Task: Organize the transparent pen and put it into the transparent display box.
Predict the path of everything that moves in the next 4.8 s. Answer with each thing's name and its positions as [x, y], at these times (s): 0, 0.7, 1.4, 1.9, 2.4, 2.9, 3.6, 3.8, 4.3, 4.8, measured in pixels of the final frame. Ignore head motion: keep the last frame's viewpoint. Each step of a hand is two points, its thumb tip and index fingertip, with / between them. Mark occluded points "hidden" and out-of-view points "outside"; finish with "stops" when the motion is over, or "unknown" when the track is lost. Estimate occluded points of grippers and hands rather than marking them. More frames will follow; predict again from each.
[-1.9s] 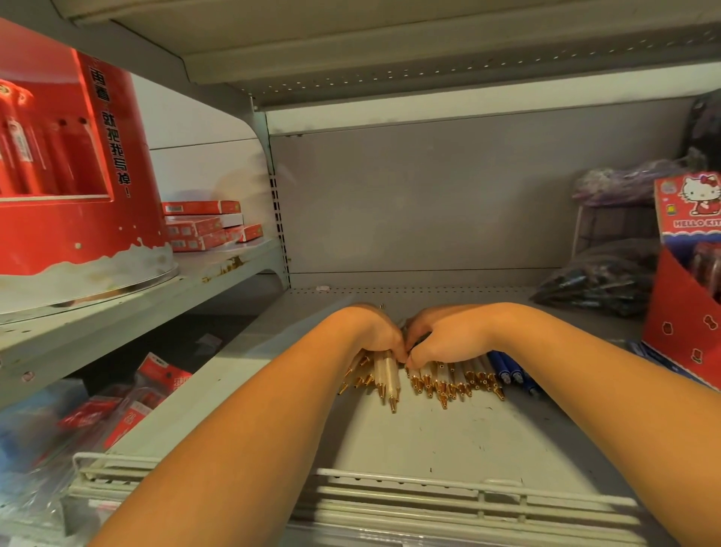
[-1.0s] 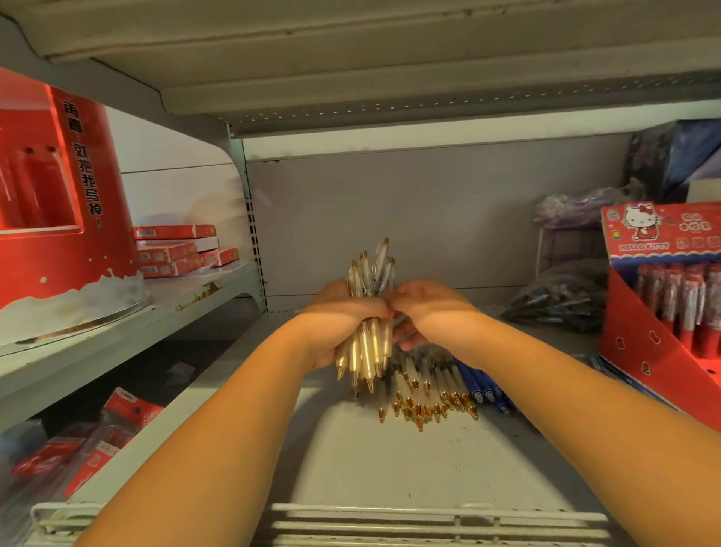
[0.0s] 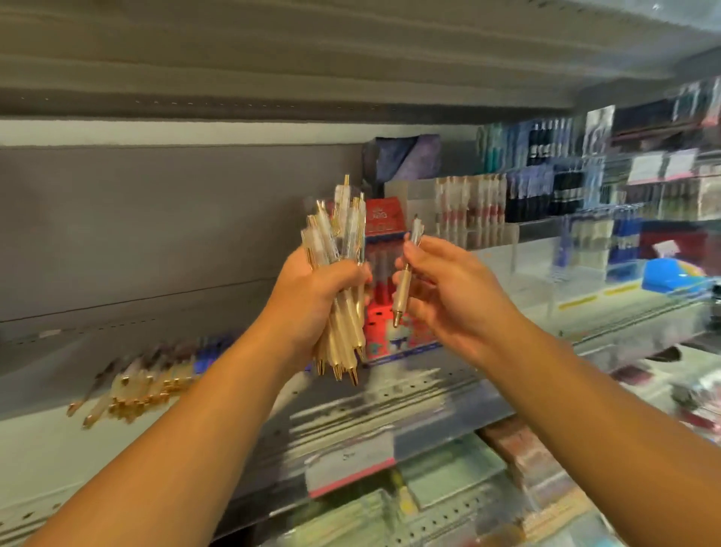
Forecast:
bunch of transparent gold-trimmed pens: [338, 282] [530, 229] [442, 224] [429, 234] [437, 240] [442, 247] [444, 245] [437, 240] [431, 241] [437, 241]
transparent gold-trimmed pen: [407, 273] [562, 249] [466, 232] [450, 251] [459, 266] stops
transparent gold-trimmed pen: hidden hidden hidden hidden hidden hidden [472, 232] [475, 230] [474, 244] [463, 270]
left hand: [366, 276]/[364, 265] [557, 227]/[538, 212] [471, 222]/[453, 210] [455, 230]/[439, 233] [459, 236]/[444, 226] [472, 240]/[443, 234] [470, 237]/[452, 223] [459, 234]/[441, 235] [455, 235]/[436, 232] [461, 236]/[448, 241]
right hand: [398, 249]/[391, 246] [570, 232]/[566, 215] [456, 232]/[469, 190] [444, 253]/[446, 217] [446, 250]/[450, 240] [466, 216]/[464, 208] [480, 206]/[469, 213] [476, 200]/[471, 203] [463, 228]/[467, 209] [454, 254]/[457, 236]

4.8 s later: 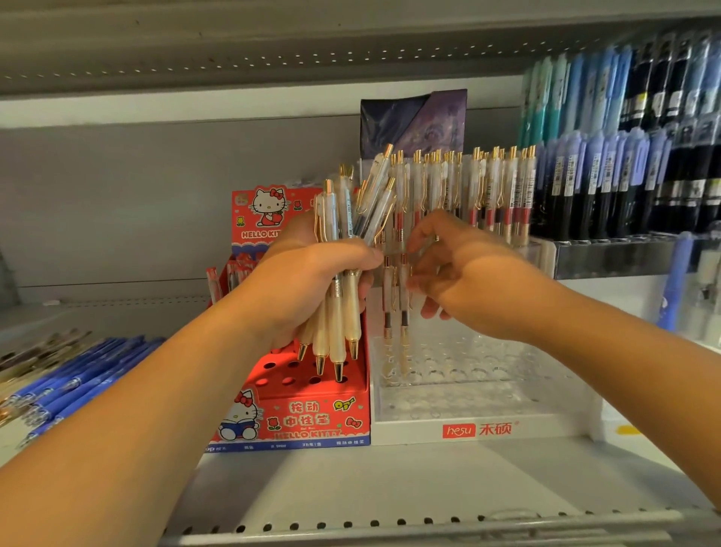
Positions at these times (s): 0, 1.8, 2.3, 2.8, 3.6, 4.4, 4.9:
bunch of transparent gold-trimmed pens: [340, 265] hidden hidden [344, 274] [353, 284] [339, 271] [340, 274]
transparent gold-trimmed pen: hidden [447, 251] [428, 289] [425, 305] [425, 317] stops
transparent gold-trimmed pen: hidden hidden hidden hidden [391, 262] [461, 235] [450, 269]
right hand: [407, 286]/[401, 257] [446, 204]/[454, 191] [423, 247]/[427, 238] [412, 268]/[426, 256] [399, 240]/[400, 227] [470, 156]/[471, 164] [434, 213]/[452, 211]

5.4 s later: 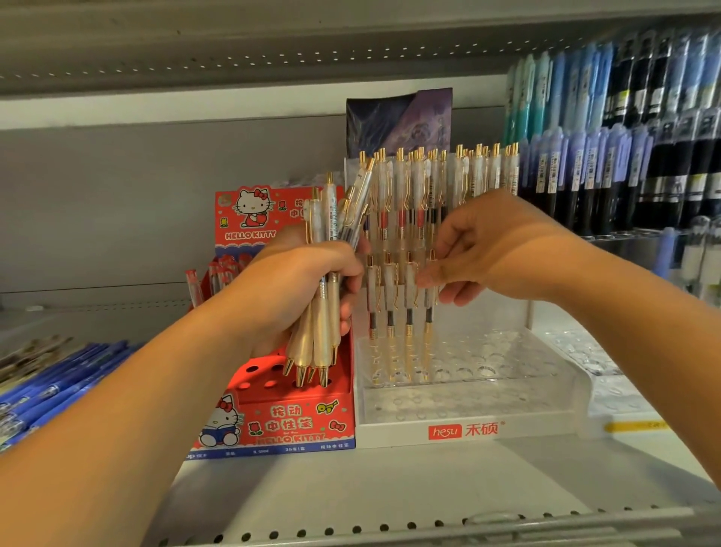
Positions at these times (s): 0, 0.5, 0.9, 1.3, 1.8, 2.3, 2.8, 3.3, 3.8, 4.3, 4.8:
bunch of transparent gold-trimmed pens: [323, 276] [335, 291] [339, 296] [335, 286] [334, 281] [344, 288] [341, 286] [343, 277] [403, 250] [367, 237] [373, 245]
transparent gold-trimmed pen: hidden hidden [373, 281] [384, 266] [444, 237] [468, 267] [456, 294] [446, 314] stops
transparent gold-trimmed pen: hidden hidden hidden hidden hidden hidden hidden hidden [443, 256] [482, 251] [481, 267]
left hand: [358, 274]/[376, 257] [376, 280]/[390, 271] [385, 283]/[395, 292] [373, 260]/[398, 259] [373, 263]/[368, 243] [386, 273]/[393, 269] [384, 273]/[385, 276] [391, 256]/[394, 268] [466, 221]/[446, 216] [404, 227]/[417, 233] [414, 234]/[413, 245]
right hand: [413, 283]/[431, 267] [399, 279]/[428, 267] [386, 246]/[393, 235] [400, 235]/[406, 227] [494, 171]/[479, 183] [465, 208]/[471, 203] [446, 248]/[444, 236] [428, 280]/[441, 272] [468, 224]/[446, 199] [484, 193]/[477, 190] [463, 216]/[475, 203]

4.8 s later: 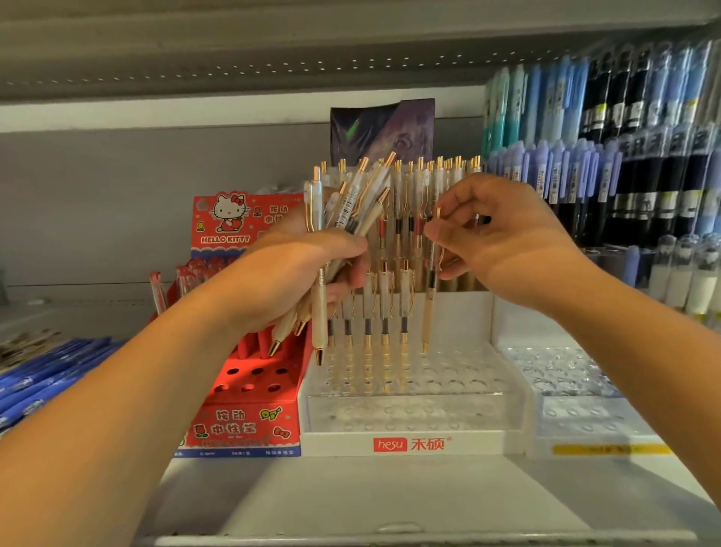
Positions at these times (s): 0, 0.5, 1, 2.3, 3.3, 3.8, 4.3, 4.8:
bunch of transparent gold-trimmed pens: [324, 255] [329, 264] [337, 271] [329, 264] [323, 233] [323, 244] [329, 256] [330, 268]
transparent gold-trimmed pen: [431, 280] [422, 324] stops
transparent gold-trimmed pen: hidden [357, 255] [368, 258] [418, 252] [416, 258] [440, 284] [443, 286] [443, 313]
left hand: [364, 245]/[367, 255] [372, 252]/[374, 263] [379, 257]/[376, 252] [367, 248]/[377, 269] [363, 211]/[354, 209] [367, 217]/[365, 231] [370, 220]/[361, 235] [374, 236]/[368, 243]
right hand: [421, 228]/[433, 215] [408, 283]/[422, 267] [395, 245]/[407, 227] [456, 204]/[448, 199] [394, 256]/[390, 265] [416, 253]/[409, 207] [442, 259]/[437, 215] [443, 275]/[440, 255]

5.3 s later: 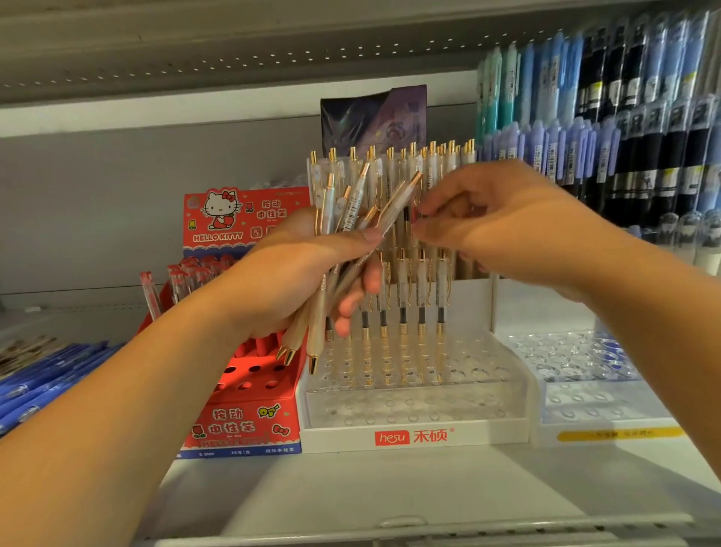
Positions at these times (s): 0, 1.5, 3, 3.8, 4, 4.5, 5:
transparent gold-trimmed pen: [376, 235] [455, 279] [460, 314] stops
transparent gold-trimmed pen: hidden hidden [378, 273] [483, 258] [481, 258] [479, 313] [478, 313]
left hand: [387, 235]/[373, 261] [381, 237]/[367, 262] [380, 232]/[405, 239] [382, 238]/[379, 253] [383, 238]/[378, 256] [384, 233]/[383, 243] [392, 241]/[397, 246]
right hand: [409, 231]/[415, 214] [434, 231]/[443, 230] [411, 231]/[413, 220] [475, 192]/[459, 188] [474, 194]/[461, 192] [465, 265]/[464, 257] [423, 231]/[434, 223]

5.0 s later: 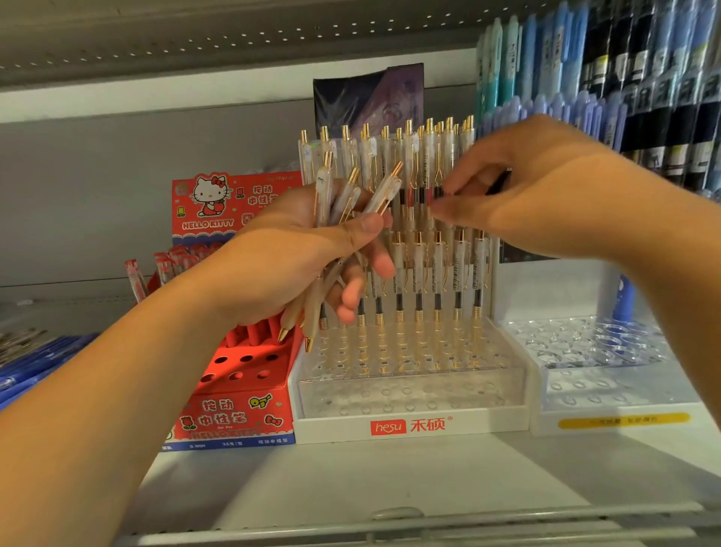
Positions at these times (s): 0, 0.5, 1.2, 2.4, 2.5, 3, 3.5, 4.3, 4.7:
bunch of transparent gold-trimmed pens: [327, 250] [302, 228] [288, 218] [249, 261] [246, 268] hidden hidden hidden hidden
transparent gold-trimmed pen: [358, 231] [360, 232] [333, 285] [301, 322] [301, 322] [301, 322] [301, 322] [301, 322] hidden
transparent gold-trimmed pen: hidden hidden hidden [262, 263] [263, 269] [332, 262] [324, 273] [319, 322] [319, 322]
transparent gold-trimmed pen: hidden hidden hidden [246, 261] [246, 268] [255, 270] [265, 276] [287, 292] [300, 301]
left hand: [385, 222]/[392, 229] [351, 178]/[369, 207] [346, 176]/[332, 190] [284, 231]/[308, 205] [282, 234]/[308, 208] [291, 231]/[310, 214] [287, 232]/[282, 201] [297, 250]/[305, 217] [295, 266]/[288, 219]
right hand: [419, 213]/[431, 205] [395, 184]/[411, 157] [350, 240]/[354, 213] [304, 237]/[303, 217] [297, 239]/[304, 230] [355, 203]/[341, 158] [350, 228]/[325, 189] [333, 254]/[302, 244] [311, 241]/[291, 199]

